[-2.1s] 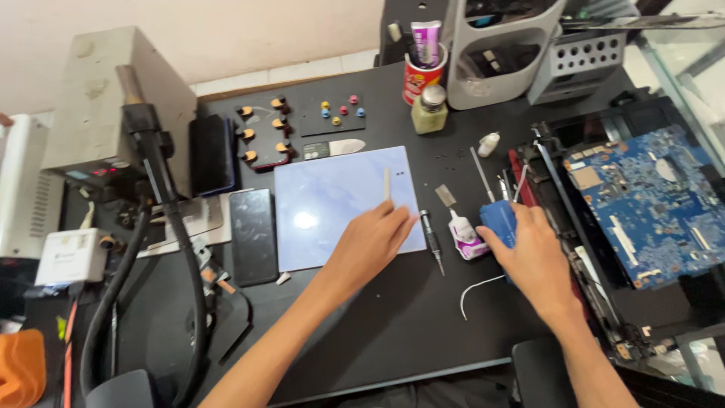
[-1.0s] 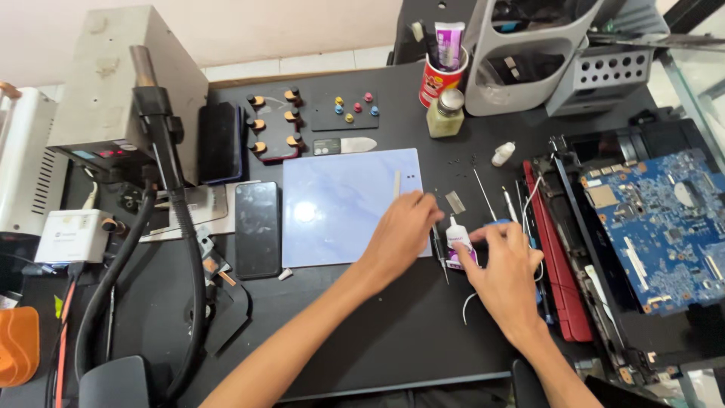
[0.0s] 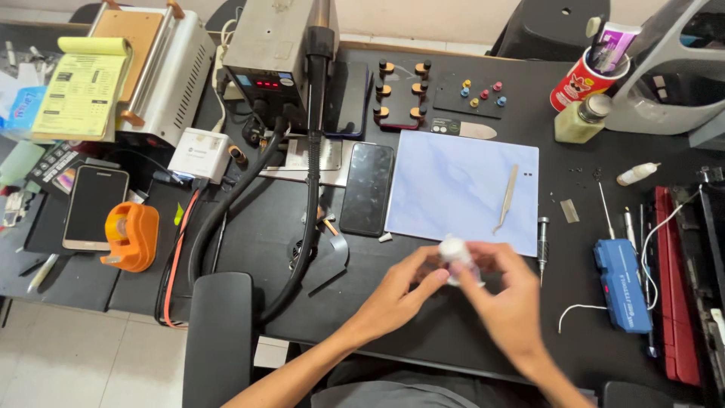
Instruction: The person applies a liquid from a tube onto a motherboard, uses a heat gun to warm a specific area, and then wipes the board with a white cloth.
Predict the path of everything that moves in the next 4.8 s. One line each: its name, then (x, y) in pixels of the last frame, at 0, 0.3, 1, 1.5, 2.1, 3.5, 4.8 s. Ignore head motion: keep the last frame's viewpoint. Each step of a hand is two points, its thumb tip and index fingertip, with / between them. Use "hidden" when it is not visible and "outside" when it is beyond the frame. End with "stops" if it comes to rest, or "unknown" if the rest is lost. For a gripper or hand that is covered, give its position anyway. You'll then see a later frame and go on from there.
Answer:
white and purple glue tube: (457, 258) (436, 277) (429, 290) (420, 286) (415, 265) (68, 203) (27, 217)
left hand: (443, 275)/(449, 254) (436, 280)/(455, 268) (438, 293)/(461, 277) (436, 290)/(442, 289) (431, 273)/(431, 268) (82, 184)/(80, 186) (41, 198)/(41, 197)
right hand: (457, 268)/(467, 247) (439, 289)/(445, 261) (443, 311)/(446, 279) (450, 296)/(445, 280) (446, 289)/(441, 277) outside outside

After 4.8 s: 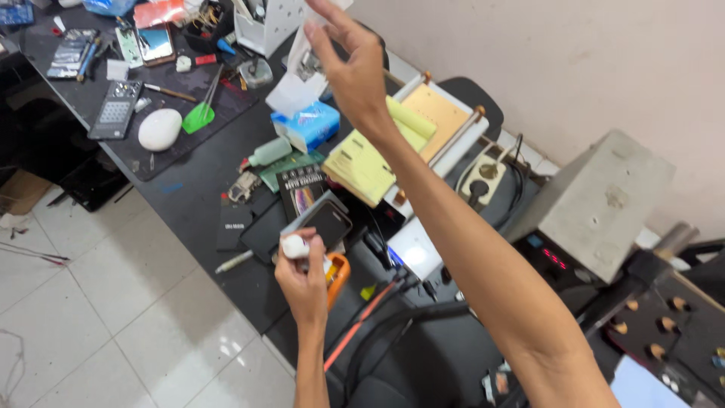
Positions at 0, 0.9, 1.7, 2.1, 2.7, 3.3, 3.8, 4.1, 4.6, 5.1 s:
white and purple glue tube: (297, 249) outside outside outside outside outside outside outside outside outside
white tissue: (308, 48) outside outside outside outside outside outside outside outside outside
left hand: (316, 240)/(314, 236) outside outside outside outside outside outside outside outside outside
right hand: (308, 27)/outside outside outside outside outside outside outside outside outside outside

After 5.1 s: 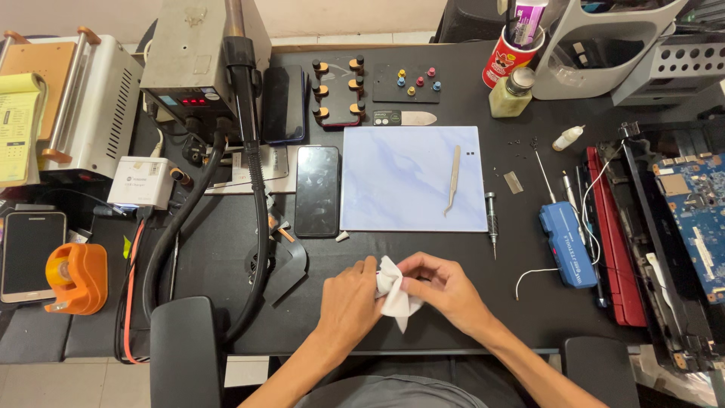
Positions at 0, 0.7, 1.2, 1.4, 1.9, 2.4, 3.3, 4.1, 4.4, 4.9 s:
white and purple glue tube: (381, 284) (382, 285) (391, 276) (390, 279) (391, 290) (384, 293) (393, 293) (390, 294) (392, 280) (383, 301)
white tissue: (395, 291) (409, 287) (427, 280) (428, 278) (427, 285) (421, 296) (424, 272) (418, 286) (427, 281) (422, 293)
left hand: (389, 288)/(372, 277) (393, 289)/(377, 270) (397, 283)/(396, 258) (401, 286)/(393, 261) (402, 286)/(403, 284) (408, 307)/(392, 277) (399, 293)/(409, 296) (403, 294)/(406, 296) (408, 290)/(395, 267) (401, 295)/(410, 291)
right hand: (404, 283)/(395, 276) (408, 274)/(408, 272) (425, 265)/(427, 263) (425, 265)/(428, 265) (426, 266)/(429, 264) (421, 273)/(423, 273) (430, 256)/(425, 254) (421, 276)/(416, 274) (424, 271)/(423, 266) (428, 283)/(425, 277)

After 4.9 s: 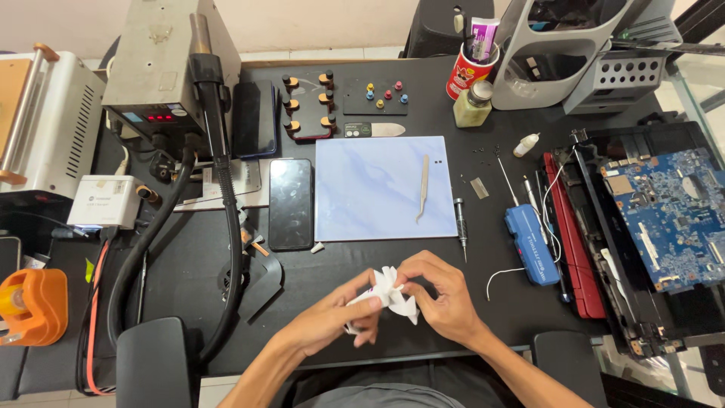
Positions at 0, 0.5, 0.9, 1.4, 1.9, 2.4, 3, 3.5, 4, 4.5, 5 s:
white and purple glue tube: (362, 306) (366, 299) (322, 260) (265, 233) (295, 241) (328, 274) (330, 292) (331, 293) (333, 293) (338, 294) (333, 285)
small white tube cap: (317, 247) (317, 247) (319, 249) (322, 252) (324, 254) (347, 237) (350, 263) (351, 266) (351, 268) (353, 265) (337, 267)
white tissue: (395, 294) (501, 145) (496, 113) (492, 127) stops
left hand: (379, 300)/(389, 295) (371, 273)/(371, 297) (316, 241)/(327, 252) (263, 220)/(278, 222) (303, 238)/(306, 239) (340, 269)/(327, 260) (343, 284)/(328, 274) (342, 285)/(329, 275) (343, 286)/(330, 276) (347, 287)/(332, 276) (343, 284)/(333, 267)
right hand: (405, 286)/(402, 280) (516, 131)/(519, 125) (504, 109)/(503, 98) (333, 250)/(314, 240) (340, 258)/(329, 250) (356, 241)/(352, 233) (358, 271)/(356, 256) (358, 275)/(358, 258) (360, 279)/(356, 262) (359, 276)/(359, 262) (344, 275)/(342, 263)

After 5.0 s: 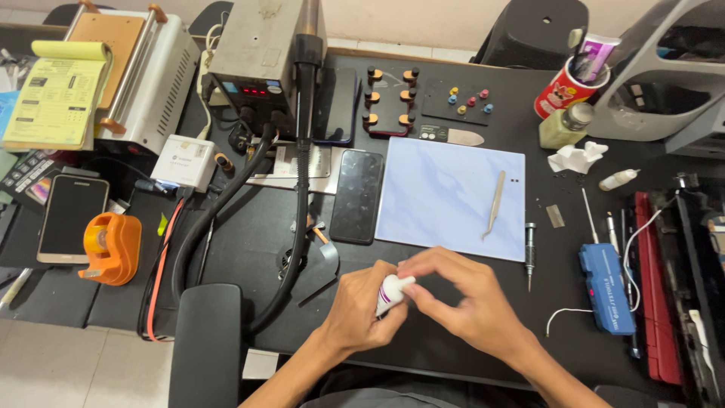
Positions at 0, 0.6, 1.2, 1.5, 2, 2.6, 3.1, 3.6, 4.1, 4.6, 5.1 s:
white and purple glue tube: (389, 295) (388, 289) (393, 285) (397, 277) (513, 126) (513, 118) stops
small white tube cap: (406, 281) (404, 283) hidden hidden hidden (520, 140) stops
blue laptop motherboard: hidden outside outside outside outside outside outside outside outside (490, 258) (437, 267)
left hand: (404, 297)/(397, 279) (408, 302)/(397, 290) (400, 298)/(390, 276) (415, 293)/(399, 245) (418, 305)/(425, 264) (458, 297)/(447, 286) outside outside outside (444, 253)/(449, 246) (387, 263)/(385, 257)
right hand: (413, 291)/(411, 278) (410, 280)/(421, 286) (406, 263)/(428, 290) (426, 258)/(428, 266) (519, 142)/(531, 139) (600, 306)/(590, 309) outside outside outside (598, 311)/(613, 284) (512, 284)/(510, 267)

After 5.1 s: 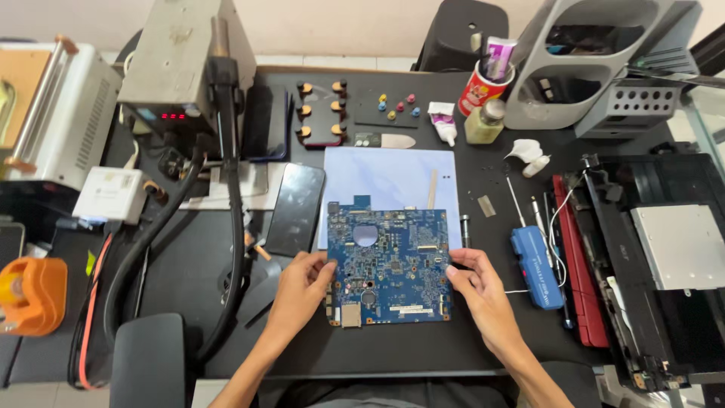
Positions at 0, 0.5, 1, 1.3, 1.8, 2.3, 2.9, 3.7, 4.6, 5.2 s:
white tissue: (524, 150) (524, 150) (524, 150) (524, 150) (524, 150) (524, 150) (524, 150) (524, 150) (532, 152) (512, 121)
black heat gun with hose: (223, 93) (223, 93) (223, 93) (223, 90) (228, 83) (303, 4) (473, 27) (392, 214) (327, 177) (281, 156)
small white dropper bottle: (536, 165) (536, 165) (536, 165) (536, 165) (536, 165) (536, 165) (536, 165) (536, 165) (479, 186) (437, 201)
left hand: (333, 265)/(333, 259) (337, 266)/(326, 244) (278, 226)/(249, 207) (246, 225)/(216, 206) (239, 225)/(213, 194) (291, 259)/(281, 220) (324, 343)/(316, 328) (404, 245)/(400, 208) (345, 166)/(331, 148) (286, 137)/(267, 123)
right hand: (451, 272)/(450, 256) (447, 282)/(450, 262) (436, 286)/(437, 268) (348, 250)/(348, 237) (218, 141)/(217, 146) (228, 14)/outside (478, 95)/(448, 41) (382, 219)/(384, 198) (520, 178)/(532, 161) (433, 210)/(433, 194)

